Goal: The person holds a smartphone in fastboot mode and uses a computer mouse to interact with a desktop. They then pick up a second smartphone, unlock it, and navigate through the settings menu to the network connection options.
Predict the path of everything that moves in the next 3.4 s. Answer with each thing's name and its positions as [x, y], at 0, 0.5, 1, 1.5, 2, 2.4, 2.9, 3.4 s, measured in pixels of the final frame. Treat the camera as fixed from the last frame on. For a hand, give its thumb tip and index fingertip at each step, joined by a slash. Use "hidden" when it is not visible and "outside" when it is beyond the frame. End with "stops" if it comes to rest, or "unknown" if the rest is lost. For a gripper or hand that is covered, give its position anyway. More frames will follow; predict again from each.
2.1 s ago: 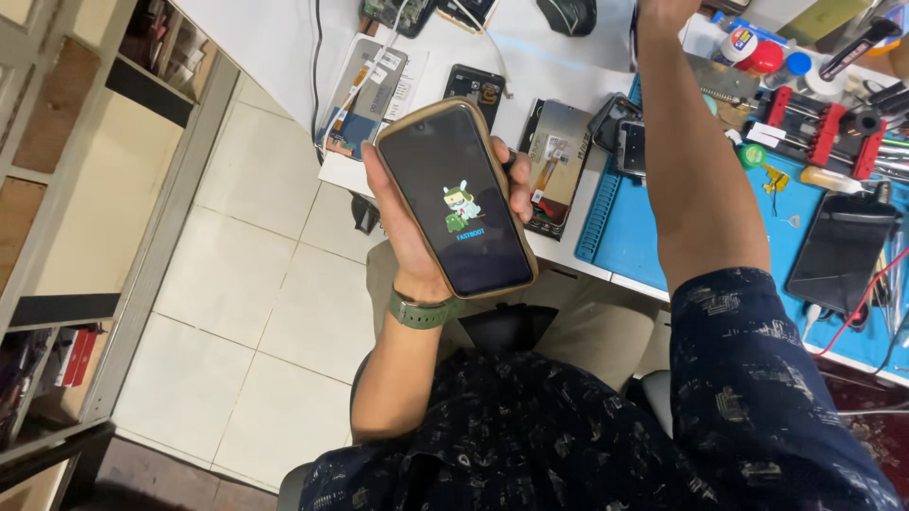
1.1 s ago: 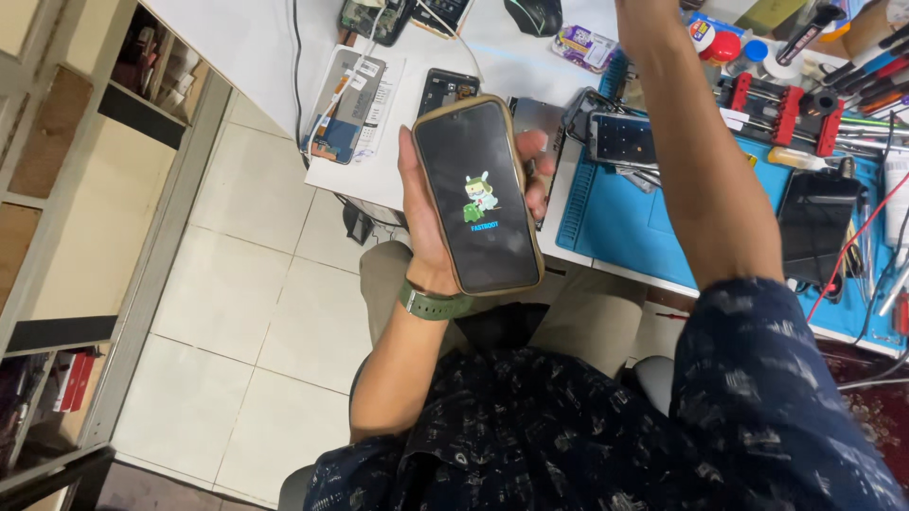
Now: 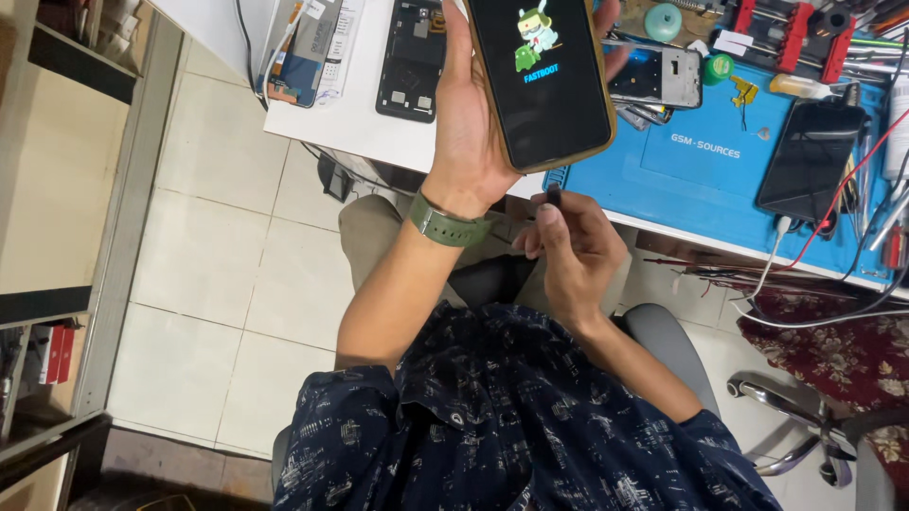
smartphone in tan case: [540, 57] [555, 78] [576, 94] [576, 97] [578, 95] [570, 88] [540, 68] [556, 81]
black USB cable: [552, 197] [549, 213] [542, 212] [535, 216] [536, 219] [530, 217] [507, 197] [518, 203]
left hand: [448, 13]/outside [466, 28]/[540, 47] [496, 51]/[580, 26] [498, 70]/[554, 42] [491, 74]/[630, 87] [484, 51]/[625, 74] [457, 61]/[586, 54] [476, 77]/[534, 51]
right hand: [552, 219]/[544, 210] [543, 233]/[543, 240] [539, 229]/[540, 238] [532, 231]/[532, 242] [531, 234]/[520, 230] [525, 225]/[505, 221] [637, 171]/[623, 174] [626, 169]/[618, 170]

